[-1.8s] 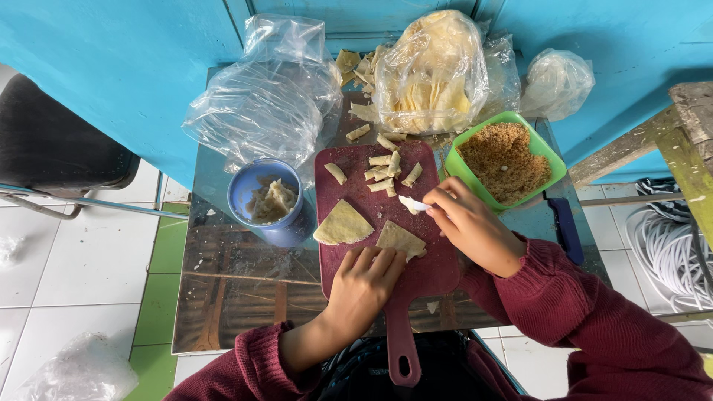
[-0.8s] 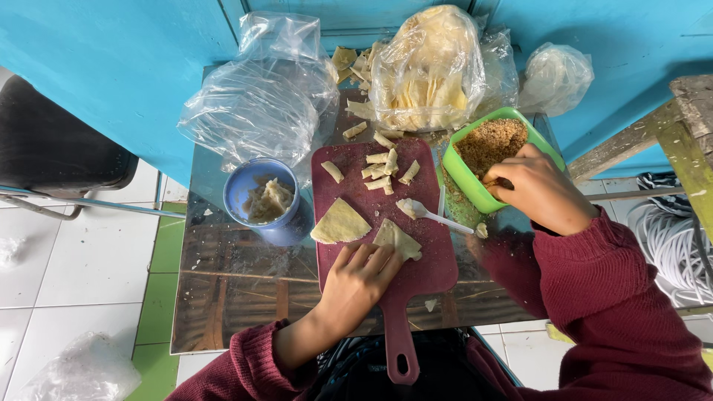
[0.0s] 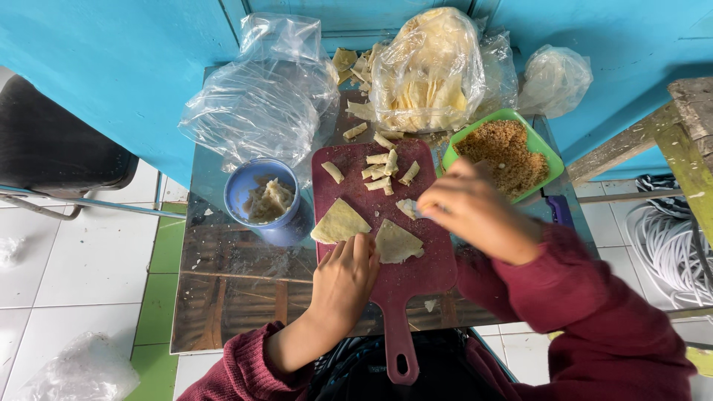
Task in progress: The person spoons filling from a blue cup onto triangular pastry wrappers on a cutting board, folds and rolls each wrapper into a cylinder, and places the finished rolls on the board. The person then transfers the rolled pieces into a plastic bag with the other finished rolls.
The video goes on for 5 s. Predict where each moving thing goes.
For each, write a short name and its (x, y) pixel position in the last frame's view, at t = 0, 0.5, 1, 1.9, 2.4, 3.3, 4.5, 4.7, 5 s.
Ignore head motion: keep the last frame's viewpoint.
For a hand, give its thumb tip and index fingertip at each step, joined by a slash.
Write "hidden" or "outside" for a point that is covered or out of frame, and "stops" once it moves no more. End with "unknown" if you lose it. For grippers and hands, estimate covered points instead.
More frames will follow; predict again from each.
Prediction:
triangular pastry wrapper: (397, 243) (388, 241) (387, 240) (398, 237) (391, 234) (390, 235) (387, 229) stops
left hand: (377, 254)/(368, 247) (394, 260)/(377, 233) (391, 253)/(374, 230) (390, 270)/(397, 244) (381, 272)/(392, 246) (377, 270)/(386, 250) (388, 246)/(384, 235) (388, 241)/(383, 235) (379, 242)/(380, 232)
right hand: (420, 215)/(423, 211) (400, 252)/(392, 241) (399, 246)/(396, 241) (417, 243)/(422, 235) (410, 244)/(404, 240) (412, 264)/(401, 251) (401, 248)/(401, 239) (399, 240)/(399, 234) (398, 239)/(398, 232)

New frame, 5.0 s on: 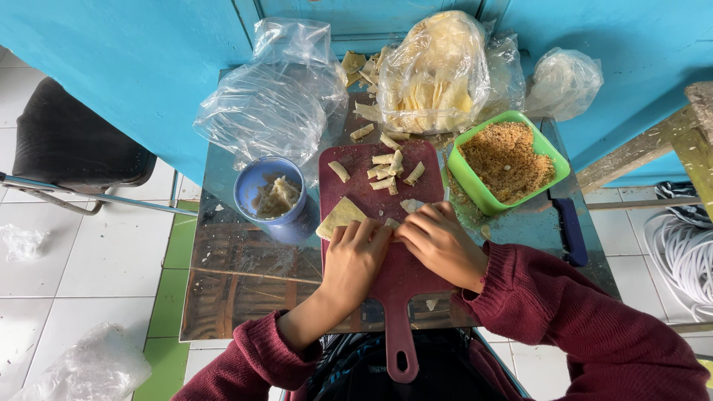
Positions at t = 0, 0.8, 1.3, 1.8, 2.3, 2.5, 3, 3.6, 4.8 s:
white plastic spoon: (414, 206) (414, 206) (414, 206) (414, 206) (414, 206) (426, 213) (417, 210) (407, 223) (407, 213)
triangular pastry wrapper: (391, 226) (387, 227) (384, 198) (353, 182) stops
triangular pastry wrapper: (343, 215) (343, 215) (352, 215) (352, 214) (365, 218) (372, 222) (395, 244) stops
left hand: (385, 242)/(386, 233) (365, 224)/(363, 200) (372, 246)/(358, 226) (355, 221)/(346, 220) (366, 228)/(365, 214) (374, 244)/(382, 225) (393, 282)/(409, 260) stops
right hand: (404, 240)/(404, 233) (407, 242)/(394, 222) (401, 200)/(391, 179) (382, 238)/(364, 225) (413, 222)/(405, 215) (440, 225)/(445, 216) (436, 222)/(433, 211) (434, 232)/(412, 223) (430, 223)/(414, 216)

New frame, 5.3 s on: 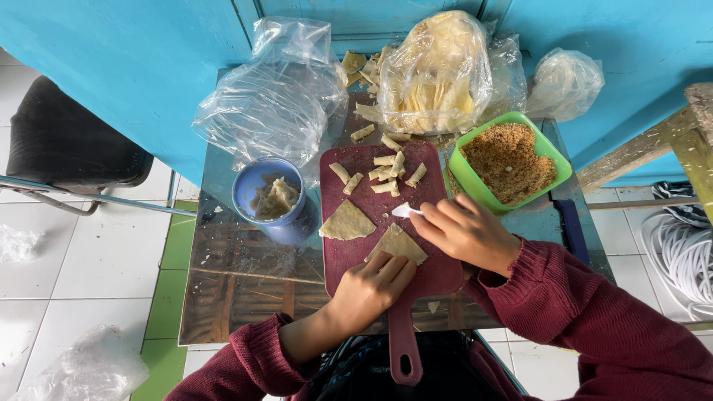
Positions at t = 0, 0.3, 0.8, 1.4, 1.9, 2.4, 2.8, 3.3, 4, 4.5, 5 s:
white plastic spoon: (410, 211) (421, 213) (427, 207) stops
left hand: (395, 281)/(409, 262) (394, 282)/(412, 260) (381, 266)/(381, 252) (386, 260)/(378, 242) (394, 266)/(378, 241) (396, 267)/(381, 245) (390, 261)/(383, 250) (396, 271)/(388, 252) (381, 287)/(394, 260) (380, 279)/(391, 257) (387, 259)/(384, 251)
right hand: (432, 223)/(418, 212) (433, 210)/(438, 207) (484, 177)/(484, 165) (499, 185)/(502, 186) (428, 226)/(434, 228) (409, 259)/(398, 248) (404, 255)/(401, 249) (423, 254)/(428, 245) (413, 262)/(402, 253) (416, 276)/(402, 253) (403, 258)/(403, 250)

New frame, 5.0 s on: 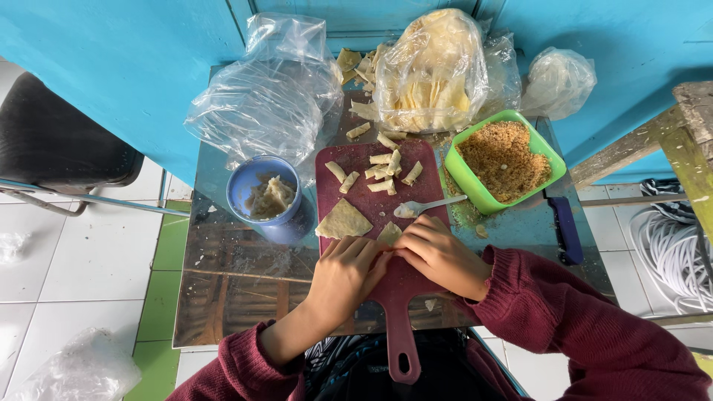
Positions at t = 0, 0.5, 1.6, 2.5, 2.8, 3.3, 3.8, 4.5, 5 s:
white plastic spoon: (429, 205) (429, 205) (429, 205) (429, 205) (429, 205) (417, 208) (418, 208) (402, 220) (403, 235)
triangular pastry wrapper: (389, 236) (390, 237) (390, 230) (382, 222) (405, 182) (422, 138) stops
triangular pastry wrapper: (343, 222) (343, 222) (343, 222) (349, 214) (351, 212) (357, 219) (375, 243) (399, 255) (400, 258)
left hand: (384, 257)/(380, 249) (375, 267)/(386, 250) (377, 256)/(384, 236) (364, 240)/(355, 225) (355, 223)/(348, 221) (355, 223)/(348, 206) (370, 235)/(371, 226) (392, 295)/(408, 272) (394, 298)/(408, 276)
right hand: (399, 257)/(399, 249) (403, 264)/(400, 252) (408, 253)/(399, 236) (401, 230)/(393, 212) (415, 190)/(420, 181) (435, 195)/(437, 189) (438, 210)/(432, 199) (431, 223)/(422, 214) (436, 242)/(418, 236)

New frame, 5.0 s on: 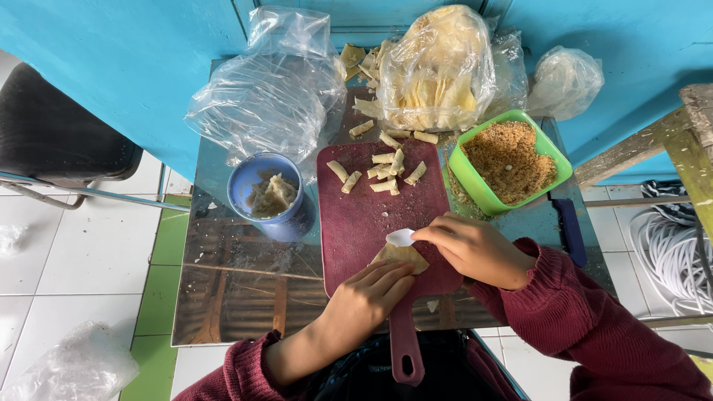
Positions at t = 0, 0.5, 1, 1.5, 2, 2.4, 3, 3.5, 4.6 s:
white plastic spoon: (407, 236) (415, 224) (416, 224) (413, 216) (427, 216) stops
left hand: (394, 298)/(409, 276) (393, 299)/(408, 277) (393, 298)/(408, 276) (395, 299)/(408, 276) (378, 289)/(397, 264) (384, 267)/(374, 261) (388, 270)/(382, 262) (396, 273)/(382, 244) (400, 272)/(383, 252)
right hand: (438, 242)/(419, 236) (442, 237)/(423, 228) (439, 242)/(421, 227) (442, 229)/(419, 214) (449, 218)/(459, 216) (493, 187)/(497, 176) (500, 173)/(502, 171) (401, 269)/(397, 258) (406, 265)/(408, 260)

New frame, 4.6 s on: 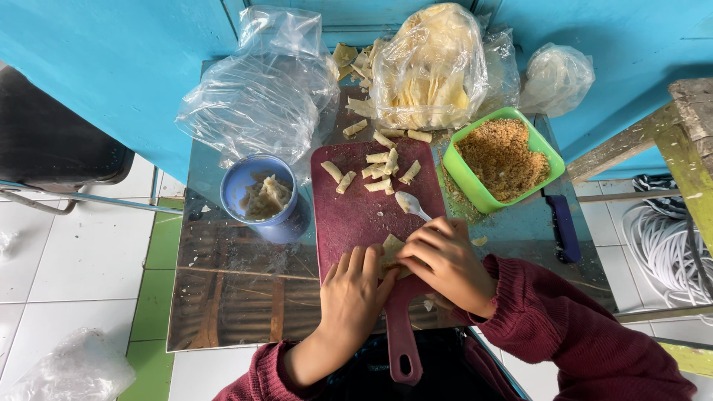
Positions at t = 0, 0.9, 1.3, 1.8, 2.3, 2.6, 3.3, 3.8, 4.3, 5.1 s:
triangular pastry wrapper: (391, 252) (397, 254) (399, 255) (394, 251) (395, 251) (393, 249) (390, 245) (391, 242) (391, 242) (385, 232)
left hand: (397, 271)/(379, 252) (390, 286)/(393, 263) (382, 292)/(394, 263) (380, 294)/(391, 263) (377, 293)/(390, 267) (380, 277)/(385, 263) (385, 263)/(385, 255) (382, 266)/(386, 254) (374, 273)/(385, 243) (367, 244)/(374, 211)
right hand: (403, 264)/(404, 259) (415, 263)/(419, 253) (420, 264)/(425, 257) (413, 273)/(404, 264) (418, 274)/(402, 263) (405, 289)/(402, 270) (404, 263)/(402, 254) (403, 262)/(401, 254) (410, 261)/(401, 245) (411, 252)/(395, 227)

